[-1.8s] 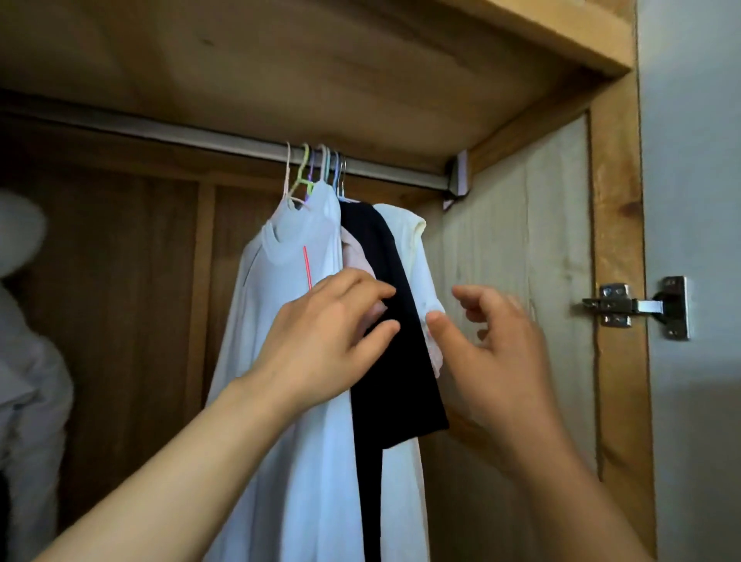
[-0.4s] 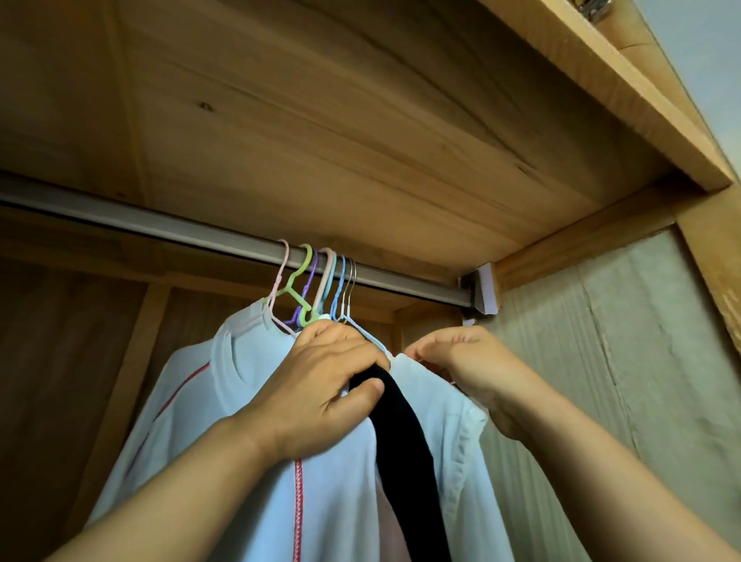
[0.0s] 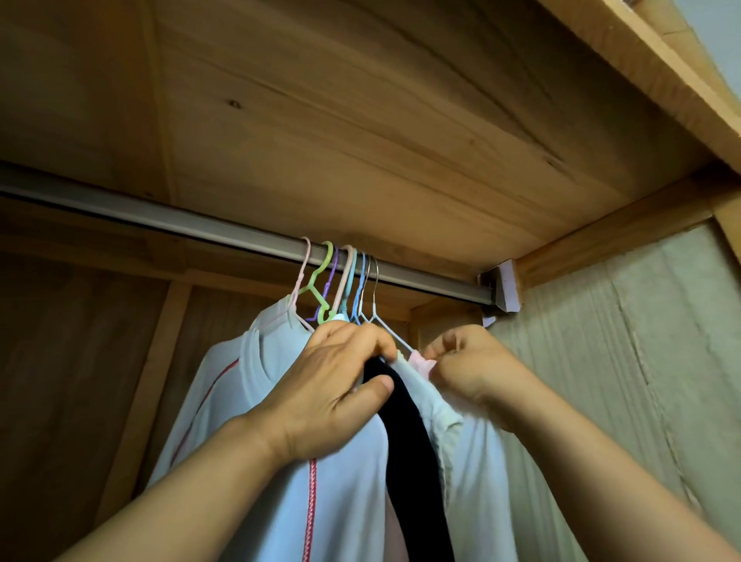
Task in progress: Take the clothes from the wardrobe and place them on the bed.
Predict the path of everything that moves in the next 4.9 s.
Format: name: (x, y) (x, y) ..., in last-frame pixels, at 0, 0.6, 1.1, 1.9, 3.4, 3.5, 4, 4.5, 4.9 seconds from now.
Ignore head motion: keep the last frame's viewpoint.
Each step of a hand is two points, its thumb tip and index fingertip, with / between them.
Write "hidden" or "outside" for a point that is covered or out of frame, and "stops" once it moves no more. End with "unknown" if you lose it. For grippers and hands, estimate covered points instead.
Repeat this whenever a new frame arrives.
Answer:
white cartoon T-shirt with pink collar on hanger: (477, 475) (539, 471) outside hidden hidden hidden hidden hidden hidden
left hand: (385, 375)/(404, 361) (421, 353)/(441, 347) (651, 437)/(609, 347) unknown
right hand: (417, 362)/(421, 374) (489, 341)/(479, 354) outside unknown

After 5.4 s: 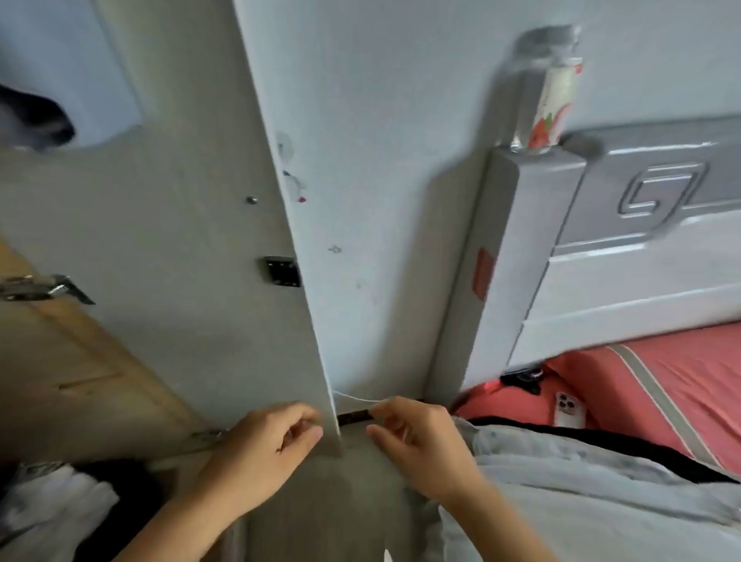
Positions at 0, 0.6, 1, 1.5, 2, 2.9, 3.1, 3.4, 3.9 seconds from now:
cream square-neck blouse on wire hanger: outside outside outside outside hidden hidden outside outside (61, 306)
left hand: (329, 430)/(326, 428) outside unknown
right hand: (368, 426)/(365, 413) outside unknown

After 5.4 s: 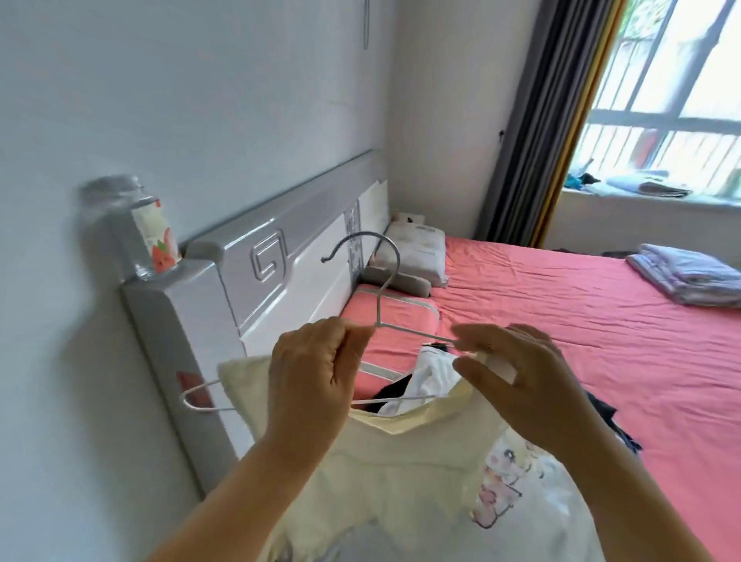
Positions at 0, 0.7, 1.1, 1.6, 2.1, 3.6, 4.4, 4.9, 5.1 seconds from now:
cream square-neck blouse on wire hanger: (388, 487) (526, 370) (516, 393) (510, 439) (502, 439) stops
left hand: (367, 323)/(360, 343) (465, 275)/(456, 272) (498, 303)/(494, 307) (499, 350)/(497, 349) (467, 342)/(462, 339) unknown
right hand: (455, 358)/(445, 335) (594, 283)/(594, 278) (562, 328)/(562, 326) (548, 371)/(546, 368) (506, 354)/(503, 348) unknown

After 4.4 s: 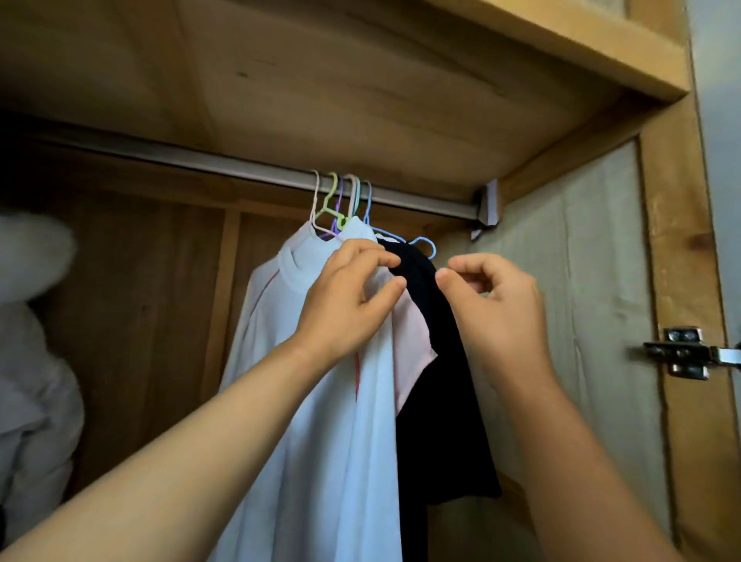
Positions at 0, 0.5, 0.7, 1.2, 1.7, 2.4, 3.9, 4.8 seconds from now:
black strappy dress on blue hanger: (415, 533) (401, 376) (398, 334) (392, 260) (457, 278) outside hidden hidden
left hand: (400, 280)/(399, 267) (413, 250)/(411, 233) (400, 254)/(401, 236) (365, 250)/(370, 237) (384, 224)/(396, 231) (589, 498)/(592, 399) unknown
right hand: (438, 271)/(442, 266) (424, 227)/(426, 228) (404, 231)/(409, 231) (387, 234)/(391, 243) (466, 217)/(480, 233) (678, 498)/(687, 542) unknown

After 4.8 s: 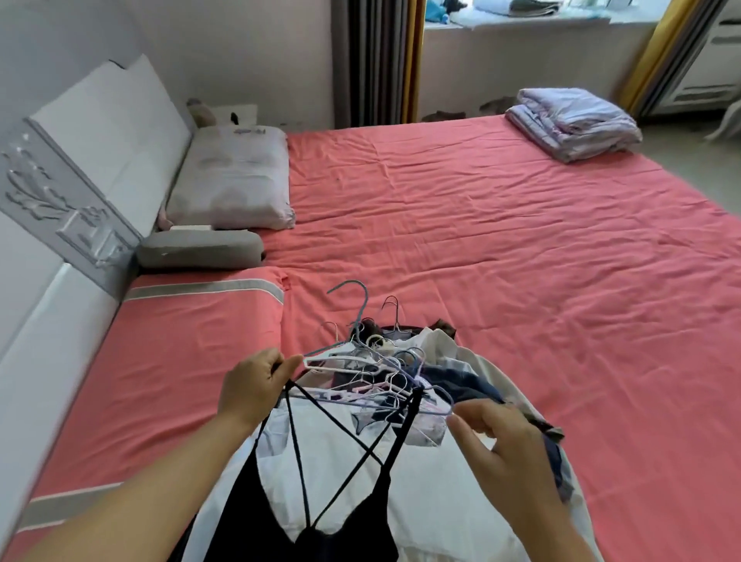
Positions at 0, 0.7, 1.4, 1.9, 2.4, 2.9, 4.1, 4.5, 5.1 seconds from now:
black strappy dress on blue hanger: (318, 539) outside outside stops
left hand: (299, 355)/(278, 379) (279, 397)/(278, 396) unknown
right hand: (451, 419)/(445, 418) (409, 412)/(412, 408) unknown

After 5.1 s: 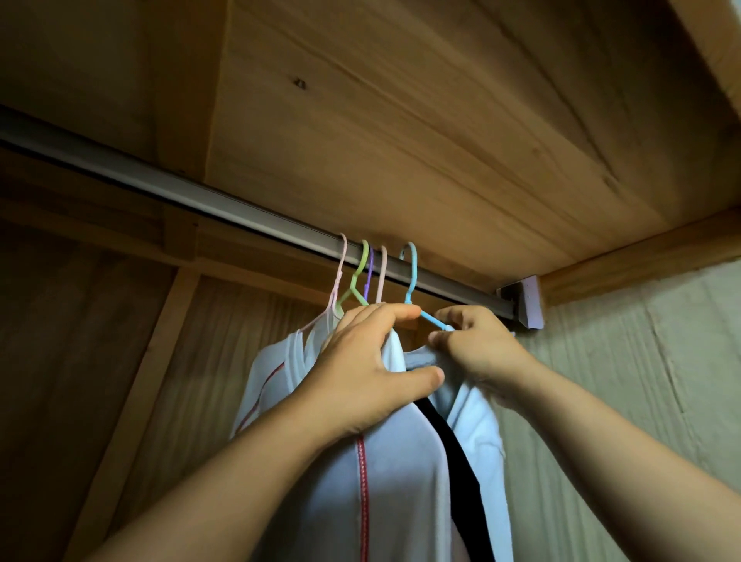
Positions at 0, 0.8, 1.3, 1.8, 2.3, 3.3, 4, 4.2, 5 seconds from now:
left hand: (444, 373)/(434, 304) outside unknown
right hand: (427, 337)/(425, 337) outside unknown

